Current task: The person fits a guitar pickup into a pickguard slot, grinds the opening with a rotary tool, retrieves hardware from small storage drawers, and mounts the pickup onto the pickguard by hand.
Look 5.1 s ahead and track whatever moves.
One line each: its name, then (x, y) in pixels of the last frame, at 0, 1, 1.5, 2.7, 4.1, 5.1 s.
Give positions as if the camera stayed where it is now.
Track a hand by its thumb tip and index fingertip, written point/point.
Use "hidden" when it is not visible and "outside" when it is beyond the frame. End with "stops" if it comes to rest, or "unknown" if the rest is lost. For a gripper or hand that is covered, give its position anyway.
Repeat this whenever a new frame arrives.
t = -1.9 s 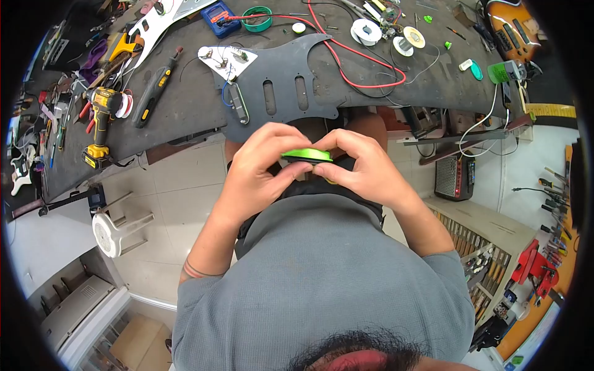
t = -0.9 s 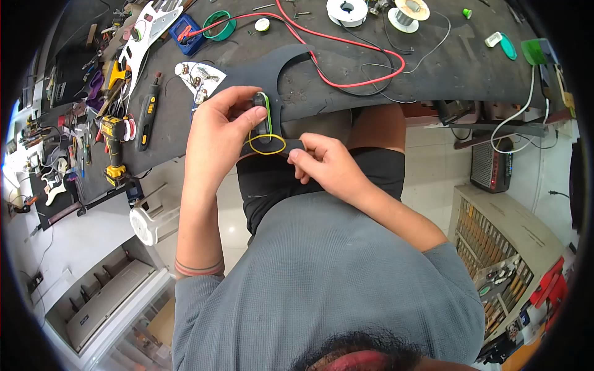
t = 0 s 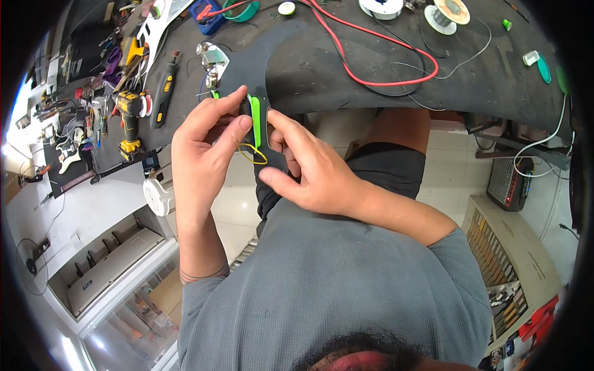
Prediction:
green pickup with yellow wire: (251, 121) (167, 155) (171, 158) (177, 160) (178, 160) (169, 147)
black wired pickguard: (246, 82) (171, 121) (174, 121) (176, 126) (177, 130) (199, 97)
left hand: (247, 122)/(245, 92) (149, 161)/(144, 148) (157, 161)/(149, 152) (161, 162)/(156, 143) (158, 166)/(160, 147) (152, 154)/(143, 151)
right hand: (269, 177)/(268, 113) (172, 185)/(148, 159) (177, 180)/(153, 159) (178, 172)/(165, 161) (175, 172)/(177, 174) (203, 145)/(168, 130)

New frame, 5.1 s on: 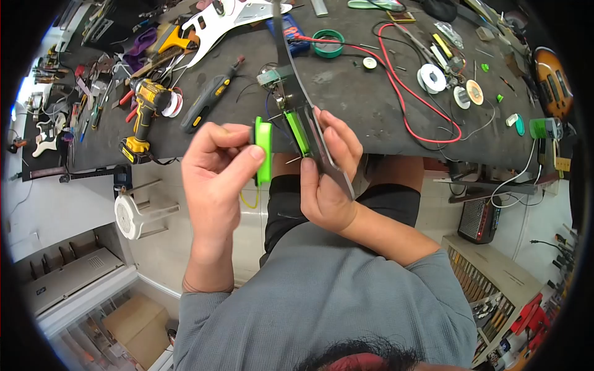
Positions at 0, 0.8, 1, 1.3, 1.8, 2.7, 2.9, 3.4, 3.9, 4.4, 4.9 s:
green pickup with yellow wire: (262, 150) (241, 89) (232, 96) stops
black wired pickguard: (304, 111) (358, 124) (397, 125) (433, 135) (409, 141) (277, 239) (275, 239) stops
black and yellow rotary tool: (210, 97) (210, 97) (210, 97) (210, 91) (150, 147) (325, 224) (317, 229) stops
left hand: (258, 150)/(243, 143) (234, 98)/(237, 90) (227, 95)/(226, 87) (214, 96)/(209, 76) (141, 140)/(146, 113) (325, 251)/(320, 228) (326, 264)/(327, 234) (311, 258)/(321, 230) (301, 249)/(321, 230) (308, 245)/(315, 222) (307, 240)/(316, 219)
right hand: (305, 160)/(322, 129) (406, 154)/(392, 121) (453, 179)/(445, 127) (472, 210)/(471, 147) (446, 223)/(447, 144) (342, 261)/(328, 217) (336, 262)/(325, 215) (336, 260)/(321, 214) (336, 254)/(321, 210) (333, 258)/(318, 213) (333, 258)/(318, 216)

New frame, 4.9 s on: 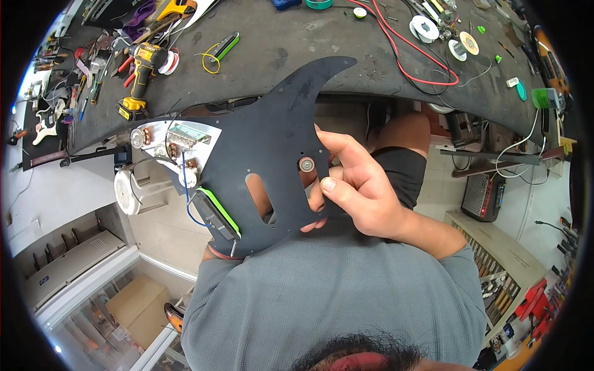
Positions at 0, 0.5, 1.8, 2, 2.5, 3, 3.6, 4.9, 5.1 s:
black wired pickguard: (253, 158) (254, 158) (256, 161) (256, 161) (257, 160) (257, 161) (262, 151) (473, 55) (457, 58)
black and yellow rotary tool: (306, 165) (307, 165) (308, 167) (308, 167) (311, 167) (311, 169) hidden (167, 138) (157, 64)
left hand: (295, 165)/(306, 149) (296, 167)/(308, 152) (293, 164)/(309, 154) (294, 164)/(309, 155) (296, 164)/(313, 156) (299, 165)/(317, 160) (308, 167)/(324, 163) (205, 124)/(203, 100) (179, 66)/(163, 56)
right hand: (323, 183)/(305, 136) (324, 183)/(307, 135) (327, 182)/(313, 133) (327, 182)/(314, 134) (329, 183)/(312, 135) (328, 184)/(310, 134) (346, 177)/(330, 125) (516, 127)/(513, 82) (509, 131)/(503, 80)

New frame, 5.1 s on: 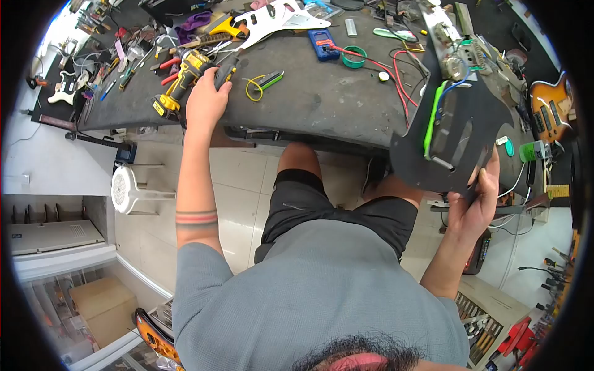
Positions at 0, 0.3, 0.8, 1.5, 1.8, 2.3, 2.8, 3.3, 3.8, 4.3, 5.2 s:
green pickup with yellow wire: (270, 81) (270, 81) (270, 81) (274, 80) (307, 96) (248, 96) (316, 189) (313, 225) (316, 224) (339, 150) (336, 154)
black wired pickguard: (452, 121) (447, 134) (433, 128) (421, 131) (411, 126) (385, 113) (333, 124) (329, 125) (328, 126) (334, 126) (336, 129)
left hand: (227, 84)/(215, 69) (235, 82)/(228, 66) (270, 69)/(278, 57) (274, 86)/(273, 74) (300, 98)/(315, 89) (245, 93)/(241, 68) (310, 176)/(312, 168) (315, 224)/(314, 220) (313, 224)/(311, 219) (335, 157)/(334, 149) (337, 164)/(337, 153)
right hand: (486, 172)/(485, 136) (480, 181)/(481, 145) (471, 176)/(468, 140) (463, 178)/(459, 141) (454, 171)/(454, 134) (423, 156)/(423, 128) (358, 151)/(359, 132) (365, 150)/(353, 141) (357, 155)/(353, 146) (350, 162)/(350, 148) (347, 164)/(348, 150)

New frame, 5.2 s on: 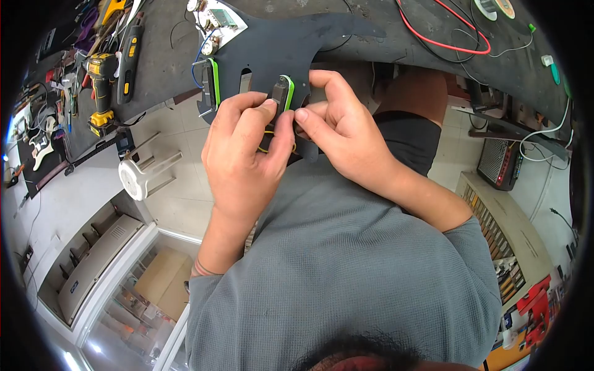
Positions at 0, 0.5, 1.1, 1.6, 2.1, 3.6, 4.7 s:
green pickup with yellow wire: (281, 98) (275, 99) (276, 101) (278, 99) (279, 95) (156, 36) (155, 40)
black wired pickguard: (265, 63) (265, 64) (267, 66) (266, 66) (265, 64) (254, 76) (280, 72)
left hand: (283, 119)/(272, 107) (276, 114)/(267, 113) (278, 117)/(270, 114) (277, 114)/(270, 110) (282, 115)/(272, 110) (137, 42)/(127, 38) (146, 107)/(152, 99)
right hand: (299, 116)/(300, 85) (297, 116)/(298, 90) (296, 116)/(299, 92) (297, 115)/(300, 89) (293, 129)/(292, 112) (331, 86)/(298, 79) (314, 129)/(288, 136)

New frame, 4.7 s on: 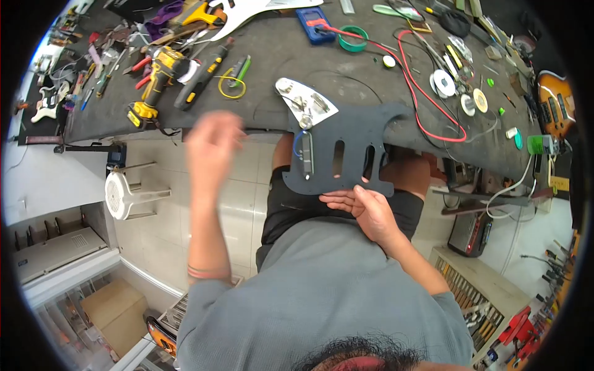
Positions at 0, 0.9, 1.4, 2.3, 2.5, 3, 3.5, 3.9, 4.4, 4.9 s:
black wired pickguard: (341, 139) (343, 140) (341, 140) (340, 144) (340, 143) (338, 145) (330, 148) stops
black and yellow rotary tool: (201, 78) (207, 151) (253, 181) (307, 214) (306, 216) (353, 166) (353, 169) (354, 175) stops
left hand: (232, 122)/(236, 119) (196, 152)/(190, 123) (306, 195)/(309, 189) (307, 226)/(315, 196) (320, 205)/(321, 190) (349, 182)/(350, 176) (357, 173)/(354, 167) (350, 175)/(351, 166) (348, 173)/(351, 160) (348, 175)/(354, 164)
right hand: (356, 183)/(332, 187) (358, 187)/(330, 198) (363, 184)/(329, 195) (370, 180)/(332, 193) (373, 179)/(336, 184) (367, 185)/(335, 188) (358, 194)/(334, 195) (358, 191)/(332, 193) stops

